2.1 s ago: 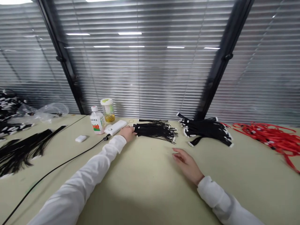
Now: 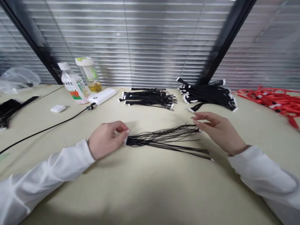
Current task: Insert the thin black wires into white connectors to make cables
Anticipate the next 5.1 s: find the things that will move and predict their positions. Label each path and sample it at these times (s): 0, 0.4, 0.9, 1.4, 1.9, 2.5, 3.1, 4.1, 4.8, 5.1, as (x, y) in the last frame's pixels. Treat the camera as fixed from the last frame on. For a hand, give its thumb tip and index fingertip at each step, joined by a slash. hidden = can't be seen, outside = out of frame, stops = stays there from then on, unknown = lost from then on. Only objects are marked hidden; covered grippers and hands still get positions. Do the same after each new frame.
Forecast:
black wire bundle with white connectors: (163, 137) (168, 137) (172, 138) (172, 139) (170, 136) (176, 134) (179, 134) (168, 126) (164, 123) (164, 125)
left hand: (130, 131)/(128, 133) (148, 139)/(145, 135) (146, 140)/(141, 136) (143, 133)/(139, 138) (141, 129)/(139, 133) (143, 132)/(144, 128) (151, 141)/(151, 142) (145, 119)/(143, 131) (148, 125)/(150, 130) (147, 123)/(148, 130)
right hand: (194, 121)/(193, 117) (198, 123)/(196, 115) (212, 118)/(207, 112) (206, 123)/(205, 115) (209, 122)/(210, 114) (224, 116)/(227, 105) (216, 118)/(219, 110) (228, 106)/(234, 91) (200, 94)/(216, 85) (201, 101)/(208, 99)

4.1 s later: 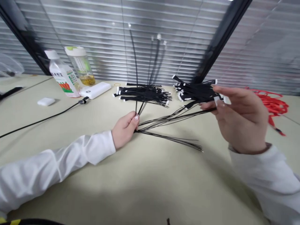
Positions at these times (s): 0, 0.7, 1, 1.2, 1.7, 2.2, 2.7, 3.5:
left hand: (140, 115)/(138, 126) (143, 121)/(145, 126) (141, 118)/(143, 126) (143, 121)/(142, 128) (148, 129)/(141, 128) (148, 114)/(146, 125) (167, 114)/(163, 124) unknown
right hand: (218, 105)/(224, 90) (193, 92)/(208, 84) (194, 99)/(201, 97) (196, 102)/(200, 99) (195, 106)/(195, 101) (197, 105)/(197, 99) (194, 109)/(194, 104) (196, 109)/(197, 99)

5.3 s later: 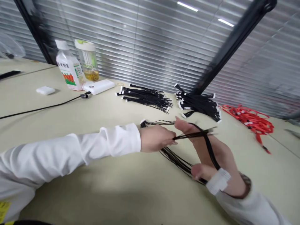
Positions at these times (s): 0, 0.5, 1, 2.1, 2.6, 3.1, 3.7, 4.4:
black wire bundle with white connectors: (180, 144) (179, 144) (166, 145) (172, 141) (170, 144) (148, 144) (152, 140) (150, 147)
left hand: (176, 143)/(169, 148) (171, 144)/(169, 145) (130, 147)/(127, 141) (139, 132)/(137, 135) (139, 129)/(132, 136) (139, 123)/(136, 134) (139, 126)/(131, 137) (135, 127)/(131, 139)
right hand: (187, 167)/(185, 125) (187, 160)/(185, 144) (201, 115)/(202, 120) (245, 123)/(237, 127) (193, 128)/(185, 135) (141, 122)/(142, 116) (160, 125)/(170, 133) (156, 144)/(155, 150)

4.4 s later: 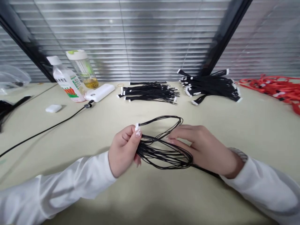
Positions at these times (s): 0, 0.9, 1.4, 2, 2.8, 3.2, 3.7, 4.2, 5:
black wire bundle with white connectors: (163, 148) (167, 158) (168, 160) (171, 164) (173, 169) (172, 168) (170, 154) (171, 161) (171, 167)
left hand: (142, 129)/(140, 142) (145, 133)/(143, 146) (147, 134)/(145, 146) (148, 137)/(146, 147) (154, 143)/(148, 151) (155, 141)/(148, 150) (150, 131)/(142, 144) (152, 136)/(148, 153) (155, 142)/(148, 158)
right hand: (169, 143)/(169, 149) (168, 155)/(173, 162) (162, 159)/(164, 166) (161, 159)/(171, 172) (157, 162)/(165, 173) (160, 160)/(168, 166) (240, 105)/(228, 92) (177, 145)/(172, 145) (175, 147)/(169, 148)

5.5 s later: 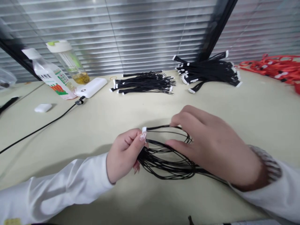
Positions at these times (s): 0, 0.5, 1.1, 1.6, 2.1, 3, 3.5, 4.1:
black wire bundle with white connectors: (168, 156) (171, 163) (170, 166) (168, 149) (170, 153) (169, 160) (170, 152) (168, 157)
left hand: (148, 132)/(145, 147) (147, 136)/(142, 150) (147, 138)/(142, 151) (144, 127)/(143, 143) (149, 134)/(142, 148) (153, 145)/(146, 157) (149, 136)/(144, 150) (144, 136)/(142, 148)
right hand: (170, 138)/(174, 132) (160, 155)/(172, 166) (159, 158)/(159, 163) (191, 139)/(188, 147) unknown

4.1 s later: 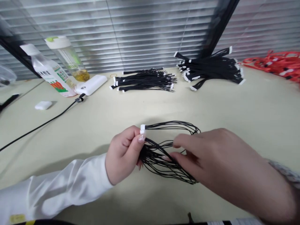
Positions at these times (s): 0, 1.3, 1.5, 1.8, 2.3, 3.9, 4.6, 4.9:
black wire bundle with white connectors: (168, 155) (169, 145) (171, 147) (169, 149) (169, 153) (170, 160) (170, 145) (171, 148)
left hand: (144, 133)/(142, 146) (143, 125)/(143, 139) (144, 128)/(144, 142) (145, 129)/(144, 143) (148, 135)/(146, 147) (146, 136)/(144, 149) (145, 128)/(145, 141) (148, 130)/(146, 143)

